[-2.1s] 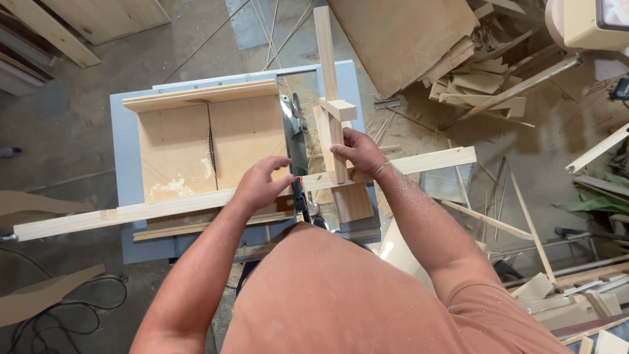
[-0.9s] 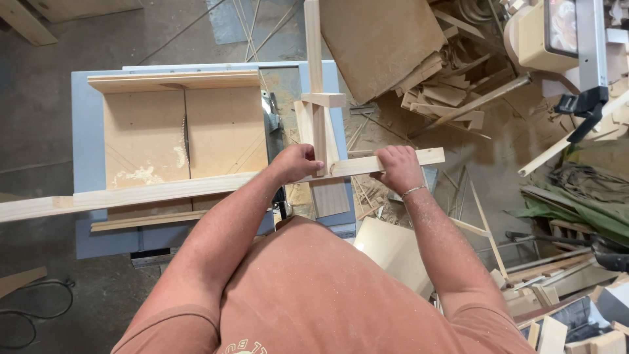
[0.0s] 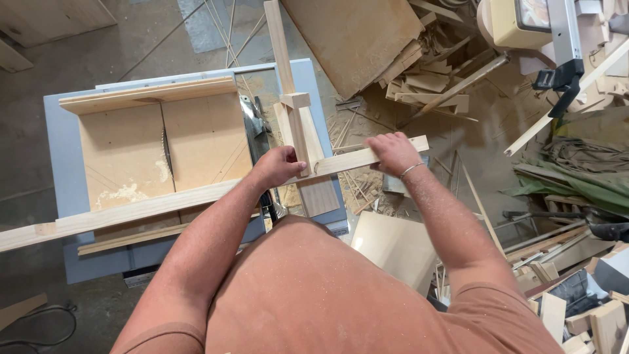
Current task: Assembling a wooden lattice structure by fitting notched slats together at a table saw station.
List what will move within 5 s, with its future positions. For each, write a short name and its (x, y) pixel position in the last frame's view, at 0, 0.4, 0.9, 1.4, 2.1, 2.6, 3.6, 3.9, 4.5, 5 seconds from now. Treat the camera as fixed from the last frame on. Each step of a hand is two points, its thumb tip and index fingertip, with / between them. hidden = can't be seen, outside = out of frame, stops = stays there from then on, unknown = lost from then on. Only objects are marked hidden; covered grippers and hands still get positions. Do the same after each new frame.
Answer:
right hand: (370, 171)/(369, 147) (378, 168)/(380, 146) (380, 167)/(382, 146) (383, 166)/(384, 148) (381, 166)/(382, 150) (380, 167)/(384, 151) (379, 168)/(380, 148) (376, 168)/(379, 146) (380, 169)/(382, 150) (379, 166)/(375, 146)

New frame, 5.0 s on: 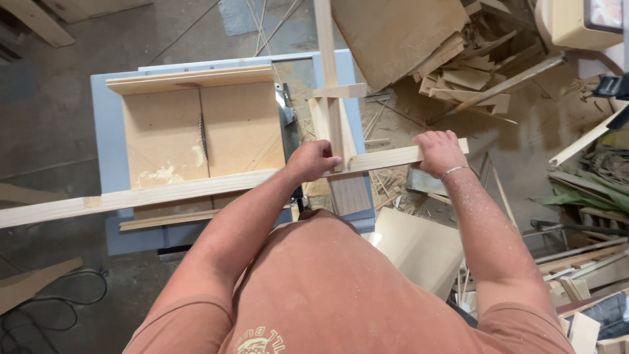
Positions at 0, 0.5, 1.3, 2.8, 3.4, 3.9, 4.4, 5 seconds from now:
wooden cross of two slats: (331, 92) (328, 95) (333, 96) (402, 90) stops
long notched wooden slat: (234, 182) (191, 185) (191, 185) (213, 180) (207, 182) (212, 181) (203, 180) (206, 181)
left hand: (340, 162)/(331, 160) (335, 161)/(326, 162) (329, 164)/(327, 163) (269, 185)/(264, 174) (270, 184)/(266, 175) (267, 182)/(266, 175) (272, 186)/(264, 174) (272, 187)/(265, 175)
right hand: (416, 165)/(414, 143) (336, 179)/(336, 145) (319, 141)/(337, 143) (392, 125)/(407, 133) (398, 128)/(408, 132) (398, 129)/(407, 133) stops

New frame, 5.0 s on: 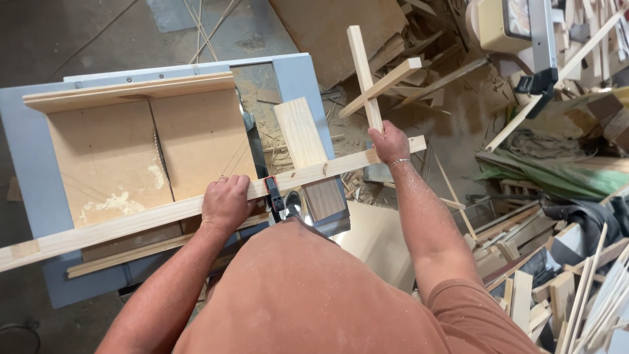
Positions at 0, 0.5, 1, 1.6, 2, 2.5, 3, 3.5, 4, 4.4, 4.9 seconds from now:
wooden cross of two slats: (370, 94) (366, 88) (353, 95) (349, 96) (345, 99) (363, 92) (353, 97) (354, 97) (352, 93) (365, 93) (368, 89)
long notched wooden slat: (192, 206) (219, 195) (239, 191) (236, 193) (228, 195) (228, 199) (234, 196) (234, 197) (228, 197) (236, 199) (242, 200)
left hand: (252, 200)/(244, 189) (267, 186)/(258, 169) (348, 175)/(343, 157) (355, 177)/(344, 161) (356, 176)/(349, 159) (350, 179)/(347, 162) (350, 162)/(351, 159) (350, 163)/(352, 160) (355, 183)/(353, 159) (353, 177)/(356, 162) (265, 203)/(234, 192)
right hand: (369, 130)/(376, 136) (361, 130)/(369, 136) (352, 132)/(362, 136) (361, 128)/(360, 135) (357, 132)/(356, 137) (366, 134)/(362, 132) (366, 138)/(363, 134) (366, 138)/(363, 133) (365, 140)/(366, 133) (372, 139)/(373, 137) (372, 137)/(374, 126)

